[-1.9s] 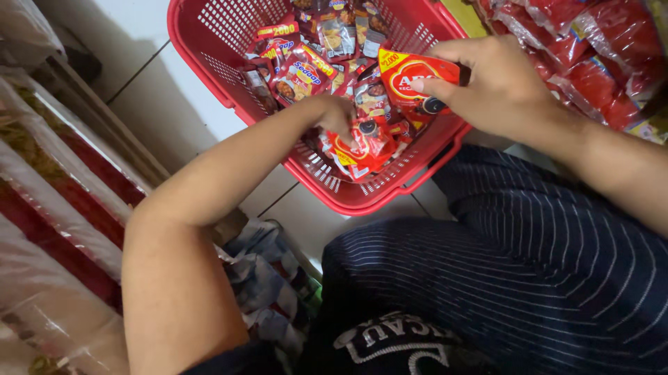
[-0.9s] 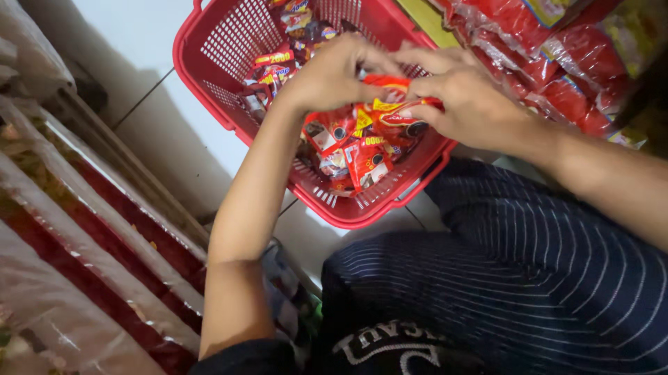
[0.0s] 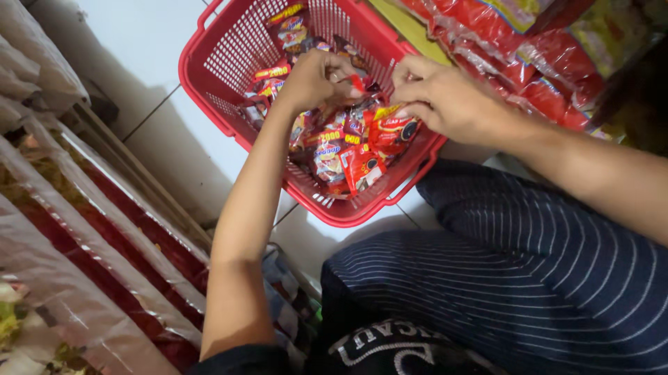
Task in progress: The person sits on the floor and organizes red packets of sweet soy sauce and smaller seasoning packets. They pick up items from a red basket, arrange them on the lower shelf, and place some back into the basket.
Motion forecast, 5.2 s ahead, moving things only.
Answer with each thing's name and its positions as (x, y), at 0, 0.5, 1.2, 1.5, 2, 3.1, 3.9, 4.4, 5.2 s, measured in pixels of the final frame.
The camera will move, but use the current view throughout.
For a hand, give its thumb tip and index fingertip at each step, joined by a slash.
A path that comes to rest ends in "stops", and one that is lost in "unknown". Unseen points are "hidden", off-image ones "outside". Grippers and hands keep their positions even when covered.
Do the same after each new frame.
bunch of red ABC soy sauce pouches: (395, 129) (399, 96) (397, 108) (390, 110) (394, 84) (397, 99) (481, 1) hidden hidden
left hand: (353, 94)/(348, 84) (348, 74)/(356, 83) (356, 91)/(343, 74) (367, 55)/(351, 31) (359, 62)/(357, 36) (345, 108)/(351, 102) outside unknown
right hand: (404, 115)/(397, 105) (418, 77)/(417, 65) (408, 92)/(417, 81) (404, 96)/(405, 76) (412, 56)/(413, 49) (410, 81)/(407, 57) outside unknown

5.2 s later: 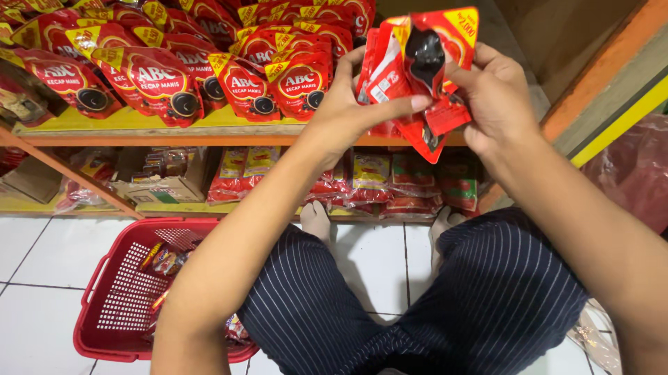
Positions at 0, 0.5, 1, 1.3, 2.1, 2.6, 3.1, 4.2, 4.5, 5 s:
bunch of red ABC soy sauce pouches: (417, 78) (401, 71) (235, 34) (276, 51) (299, 60) (329, 70) (292, 67) (277, 67) (278, 68) (317, 72)
red ABC soy sauce pouch: hidden hidden (389, 38) (389, 75) (381, 70) (373, 71) (360, 74) hidden hidden hidden
red ABC soy sauce pouch: hidden hidden hidden hidden (307, 45) (332, 61) (372, 48) (369, 66) (364, 65) (349, 85)
left hand: (416, 103)/(381, 49) (401, 95)/(391, 59) (220, 29)/(229, 15) (251, 44)/(263, 33) (274, 55)/(287, 49) (318, 59)/(316, 45) (299, 52)/(238, 13) (269, 46)/(218, 19) (267, 47)/(217, 18) (303, 53)/(307, 30)
right hand: (447, 57)/(443, 42) (434, 44)/(436, 34) (408, 12)/(411, 10) (393, 49)/(395, 52) (379, 81)/(388, 75) (391, 43)/(385, 55) (425, 12)/(416, 15) (368, 84)/(391, 60) (365, 88)/(386, 63) (398, 22)/(396, 20)

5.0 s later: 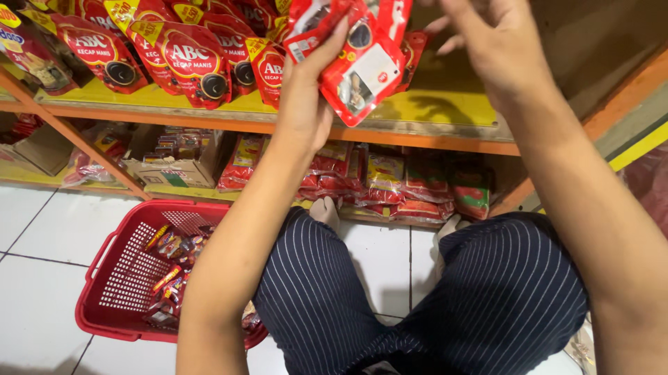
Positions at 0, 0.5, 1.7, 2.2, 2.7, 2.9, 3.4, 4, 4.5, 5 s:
bunch of red ABC soy sauce pouches: (350, 54) (365, 58) (344, 44) (337, 50) (355, 75) (316, 51) (318, 51) (317, 48) (333, 52) (375, 63)
red ABC soy sauce pouch: hidden hidden hidden (405, 22) (418, 45) (429, 29) (407, 66) (405, 44) (400, 60) (400, 60)
left hand: (338, 32)/(342, 7) (357, 41)/(357, 14) (324, 33)/(340, 21) (326, 37)/(324, 16) (355, 65)/(332, 6) (309, 31)/outside (303, 25)/outside (300, 27)/(257, 2) (323, 29)/outside (370, 44)/(369, 22)
right hand: (440, 4)/(437, 2) (424, 16)/(410, 16) (411, 47)/(397, 16) (408, 45)/(399, 5) (438, 1)/(428, 22) outside/(444, 1) (397, 85)/(425, 62) (391, 70)/(415, 51) (416, 44)/(437, 19) outside/(431, 37)

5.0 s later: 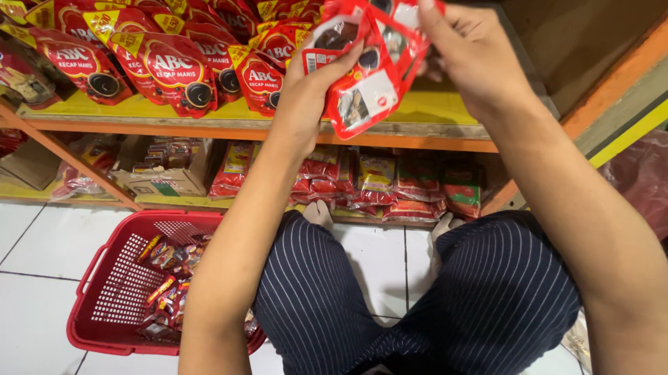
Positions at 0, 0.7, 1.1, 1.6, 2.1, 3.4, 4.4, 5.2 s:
bunch of red ABC soy sauce pouches: (360, 71) (359, 80) (334, 70) (321, 67) (309, 54) (318, 58) (313, 72) (308, 81)
red ABC soy sauce pouch: (405, 31) (416, 26) (408, 33) (397, 67) (389, 77) (380, 62) (380, 62) hidden
red ABC soy sauce pouch: hidden hidden hidden hidden hidden (341, 31) (427, 39) (373, 23)
left hand: (354, 53)/(353, 32) (353, 79)/(353, 15) (330, 66)/(325, 1) (314, 42)/(301, 11) (298, 35)/(285, 3) (308, 37)/(303, 15) (311, 40)/(320, 23) (335, 43)/(329, 31)
right hand: (425, 5)/(413, 45) outside/(423, 22) outside (404, 42)/(402, 41) (381, 104)/(394, 75) (400, 64)/(415, 37) outside/(444, 10) outside

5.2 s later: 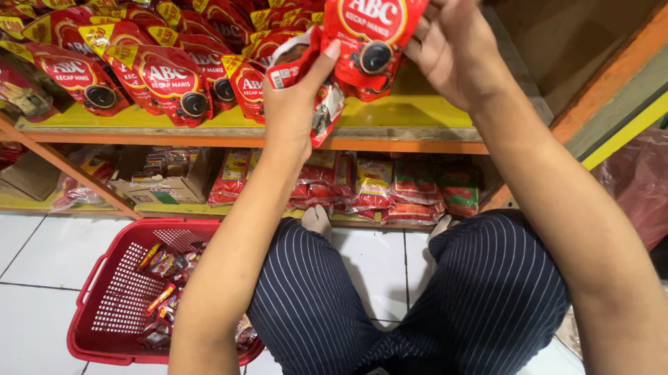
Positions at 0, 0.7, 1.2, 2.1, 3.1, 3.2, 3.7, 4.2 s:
bunch of red ABC soy sauce pouches: (308, 89) (283, 72) (289, 75) hidden hidden hidden hidden hidden
red ABC soy sauce pouch: (371, 33) (376, 78) (375, 77) (375, 96) hidden hidden hidden hidden
red ABC soy sauce pouch: hidden hidden hidden (371, 54) (371, 82) (364, 80) (371, 87) (359, 112)
left hand: (334, 52)/(328, 40) (287, 33)/(291, 13) (294, 37)/(296, 18) (327, 45)/(322, 16) (347, 52)/(354, 44) (344, 53)/(350, 47) (336, 63)/(332, 35) (288, 118)/(278, 130)
right hand: outside (377, 89)/(390, 78) (401, 41)/(391, 64) (413, 15)/(411, 28) (380, 57)/(384, 61) (383, 59)/(387, 67) (382, 64)/(389, 68) (364, 90)/(373, 95)

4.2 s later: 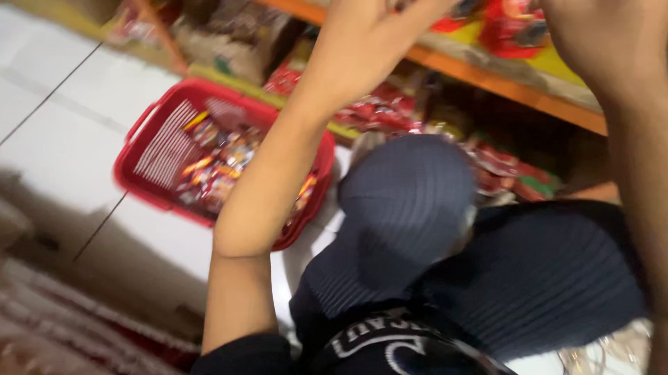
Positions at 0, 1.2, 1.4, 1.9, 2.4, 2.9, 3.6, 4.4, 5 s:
bunch of dark red Sedaap sachets: hidden (286, 175) (286, 175) (294, 166) (285, 169) (273, 126) outside outside outside
dark red Sedaap sachet: hidden hidden hidden hidden hidden hidden hidden outside (617, 4)
dark red Sedaap sachet: hidden hidden hidden hidden hidden hidden outside (453, 254) (453, 254)
left hand: outside/(418, 14) (302, 174)/(279, 167) (309, 189)/(289, 158) (311, 189)/(298, 160) (308, 179)/(294, 172) (300, 106)/(300, 100) outside outside outside
right hand: outside/(549, 8) (300, 171)/(270, 136) (302, 170)/(275, 143) (302, 169)/(279, 145) (302, 163)/(285, 138) (298, 55)/(295, 14) outside outside outside

